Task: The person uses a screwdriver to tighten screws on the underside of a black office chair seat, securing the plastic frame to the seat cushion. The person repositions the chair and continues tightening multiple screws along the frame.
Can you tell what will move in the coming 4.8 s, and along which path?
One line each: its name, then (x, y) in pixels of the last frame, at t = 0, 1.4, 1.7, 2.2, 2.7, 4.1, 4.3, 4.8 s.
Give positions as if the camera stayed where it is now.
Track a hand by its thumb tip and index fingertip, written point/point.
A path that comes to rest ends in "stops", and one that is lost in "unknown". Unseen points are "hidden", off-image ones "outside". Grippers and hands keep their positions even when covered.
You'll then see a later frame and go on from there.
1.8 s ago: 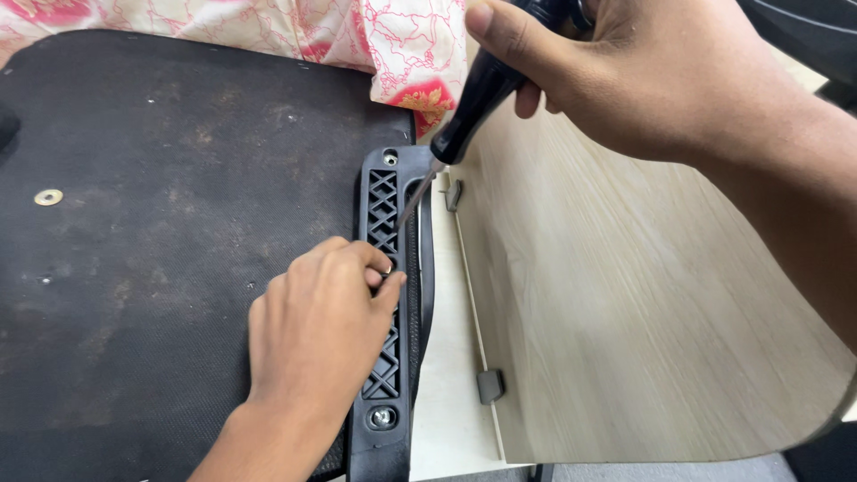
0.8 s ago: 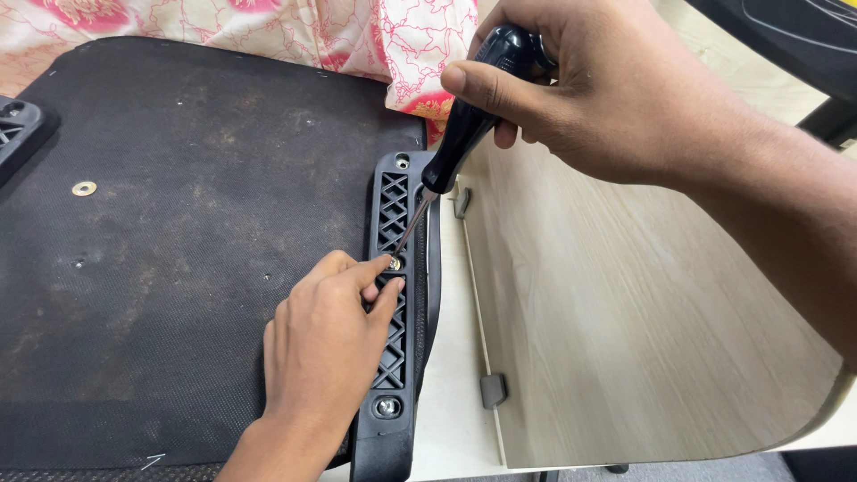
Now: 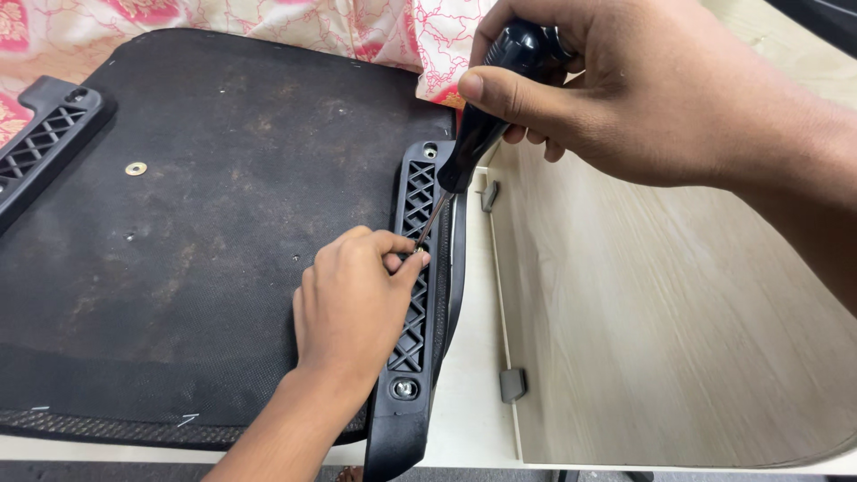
black-handled screwdriver: (471, 142) (474, 140) (481, 141) (486, 132) (487, 138) stops
silver screw: (418, 253) (426, 250) (426, 252) (427, 251) (426, 252) (438, 257) stops
left hand: (420, 258)/(410, 252) (431, 252)/(411, 257) (420, 251)/(414, 249) (419, 252)/(412, 245) (417, 251)/(416, 249) (447, 278)/(382, 233) (449, 281)/(400, 263) (453, 275)/(405, 250)
right hand: (471, 87)/(482, 73) (470, 58)/(501, 77) (476, 64)/(520, 70) (483, 53)/(512, 53) (476, 64)/(524, 90) (484, 50)/(494, 41) (470, 59)/(501, 56) (465, 72)/(481, 34)

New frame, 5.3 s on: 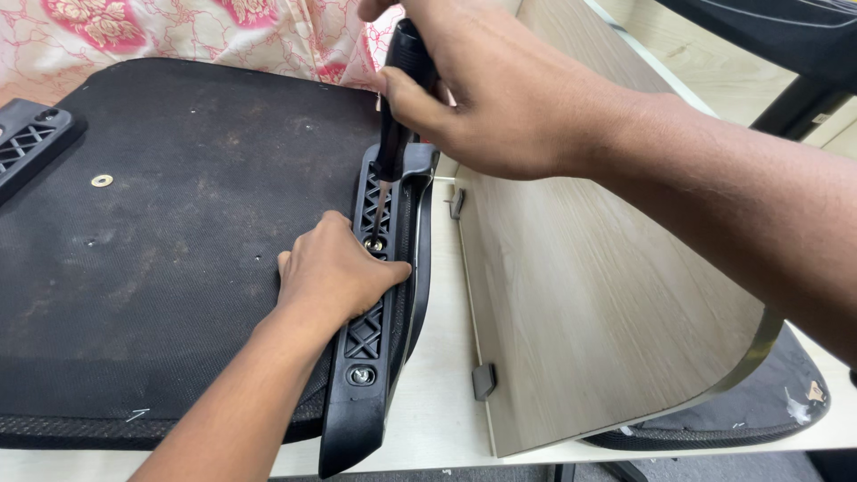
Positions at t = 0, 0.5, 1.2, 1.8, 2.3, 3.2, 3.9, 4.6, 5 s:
black-handled screwdriver: (394, 137) (405, 135) (398, 127) (410, 126) (408, 130) (417, 138) (410, 138) (465, 132) (463, 147)
left hand: (407, 274)/(354, 246) (403, 276)/(371, 276) (401, 270)/(378, 258) (404, 263)/(347, 229) (411, 263)/(347, 224) (414, 264)/(349, 223) (411, 270)/(350, 252) (377, 203)/(369, 231) (369, 211)/(364, 239)
right hand: (383, 79)/(383, 38) (379, 58)/(399, 41) (393, 68)/(434, 72) (394, 58)/(423, 61) (407, 63)/(449, 86) (408, 52)/(443, 74) (411, 72)/(416, 43) (470, 69)/(485, 68) (456, 84)/(507, 123)

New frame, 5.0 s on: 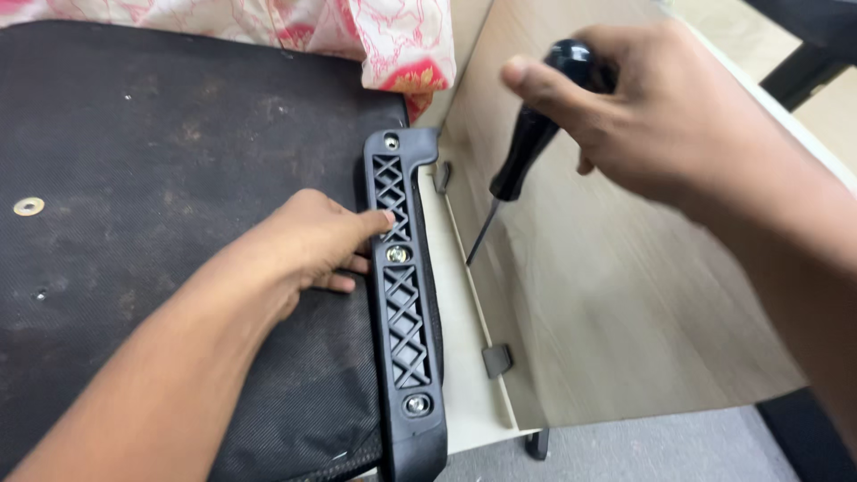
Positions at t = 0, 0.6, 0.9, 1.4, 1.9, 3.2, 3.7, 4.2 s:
black-handled screwdriver: (522, 151) (502, 330) (474, 327) (464, 322) (511, 281) (539, 182) (546, 197) (553, 238)
silver screw: (398, 253) (398, 253) (404, 257) (405, 256) hidden (415, 255) (411, 255) (407, 257)
left hand: (390, 217)/(380, 245) (398, 280)/(381, 235) (402, 258)/(366, 233) (411, 264)/(397, 244) (406, 250)/(394, 260) (406, 254)/(394, 254) (402, 258)/(394, 252) (400, 259)/(397, 250)
right hand: (524, 81)/(570, 123) (462, 244)/(471, 265) (453, 235)/(469, 271) (442, 246)/(446, 265) (513, 204)/(508, 251) (523, 166)/(535, 158) (509, 198)/(495, 199) (523, 236)/(512, 226)

